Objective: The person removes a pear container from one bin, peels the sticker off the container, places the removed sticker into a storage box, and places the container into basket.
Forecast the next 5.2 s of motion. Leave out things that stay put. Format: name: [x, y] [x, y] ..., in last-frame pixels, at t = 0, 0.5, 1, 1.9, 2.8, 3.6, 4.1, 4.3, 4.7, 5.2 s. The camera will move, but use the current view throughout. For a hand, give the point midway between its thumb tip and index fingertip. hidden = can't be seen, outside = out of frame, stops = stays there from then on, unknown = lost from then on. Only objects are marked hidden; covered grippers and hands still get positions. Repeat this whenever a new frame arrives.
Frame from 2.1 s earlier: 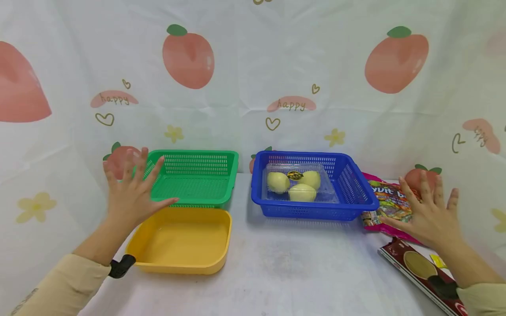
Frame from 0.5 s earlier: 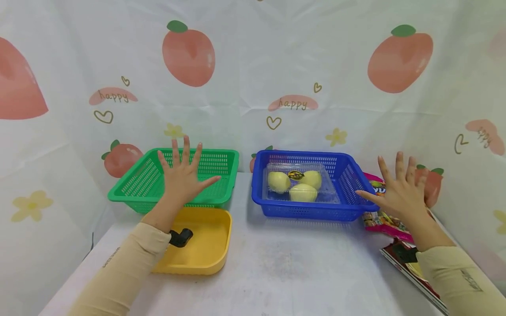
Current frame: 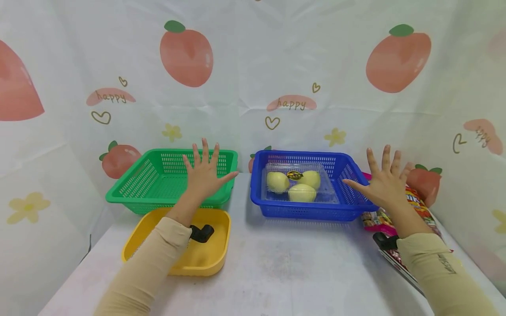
clear plastic container of pears: [296, 183] [296, 183] [296, 183] [296, 183] [295, 183] [295, 183] [296, 182] [298, 181] [303, 177] [309, 173]
black and gold sticker: [294, 176] [294, 176] [294, 176] [294, 176] [294, 175] [293, 175] [293, 173] [295, 172] [300, 168] [306, 160]
left hand: [224, 157] [241, 160] [252, 163] [253, 175] stops
right hand: [358, 165] [350, 155] [343, 148] [318, 154] [317, 172] stops

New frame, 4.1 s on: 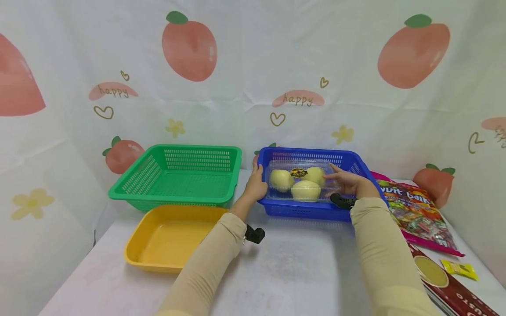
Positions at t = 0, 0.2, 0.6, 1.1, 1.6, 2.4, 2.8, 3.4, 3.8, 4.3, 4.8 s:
clear plastic container of pears: [301, 182] [304, 180] [309, 176] [315, 172] [320, 170] [324, 182] [322, 195] [309, 231] [300, 252] [298, 261] [297, 264]
black and gold sticker: [298, 172] [301, 170] [306, 167] [312, 159] [316, 155] [320, 166] [316, 180] [304, 216] [296, 238] [292, 248] [290, 251]
left hand: [259, 173] [259, 173] [259, 173] [260, 173] [260, 171] [284, 161] [277, 177] [260, 219] [253, 241] [257, 255] [259, 263]

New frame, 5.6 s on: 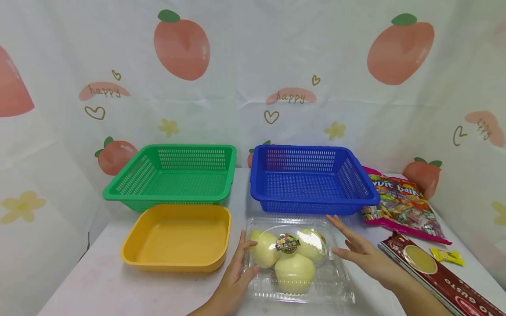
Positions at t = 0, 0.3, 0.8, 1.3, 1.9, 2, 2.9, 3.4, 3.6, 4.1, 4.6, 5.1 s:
right hand: [329, 233] [320, 227] [304, 234] [285, 233] [280, 237] [280, 238] [282, 239] stops

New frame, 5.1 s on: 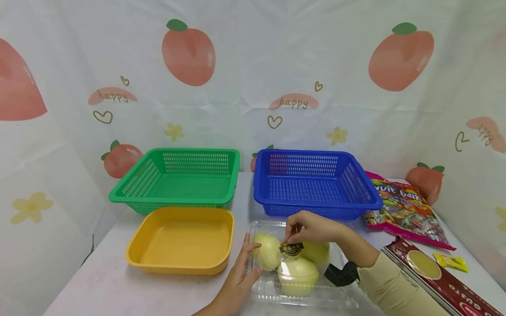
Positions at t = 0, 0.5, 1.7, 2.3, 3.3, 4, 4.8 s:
right hand: [285, 245] [289, 243] [296, 242] [298, 241] [300, 240] stops

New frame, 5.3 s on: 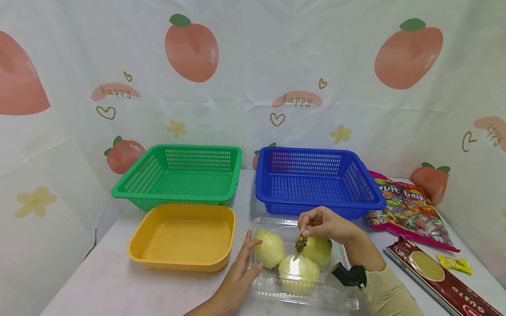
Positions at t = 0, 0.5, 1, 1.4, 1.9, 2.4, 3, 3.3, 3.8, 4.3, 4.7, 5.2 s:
black and gold sticker: [301, 242] [313, 238] [314, 236] [312, 230] [301, 216] [257, 203] [229, 199] [213, 201] [196, 204] [184, 223] [183, 228] [185, 231]
left hand: [261, 255] [261, 256] [261, 255] [259, 252] [232, 231] [171, 206] [140, 210] [146, 212] [145, 216] [142, 219] stops
right hand: [303, 236] [308, 231] [309, 228] [307, 222] [298, 209] [259, 199] [231, 196] [216, 197] [198, 202] [185, 219] [184, 225] [185, 227]

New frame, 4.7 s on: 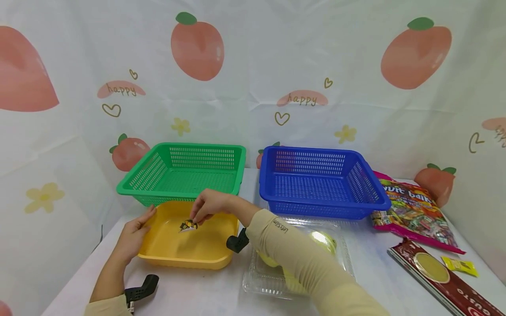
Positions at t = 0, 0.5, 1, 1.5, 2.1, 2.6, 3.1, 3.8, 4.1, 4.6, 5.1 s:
black and gold sticker: [188, 226] [189, 229] [189, 230] [191, 224] [195, 236] stops
left hand: [147, 218] [147, 218] [148, 219] [148, 219] [148, 219] [147, 205] [168, 199] [218, 223] [236, 235] [247, 242] [260, 262]
right hand: [189, 222] [190, 224] [190, 228] [191, 226] [191, 226] [202, 222] [237, 223] [317, 236] [337, 241] [348, 258] [347, 268]

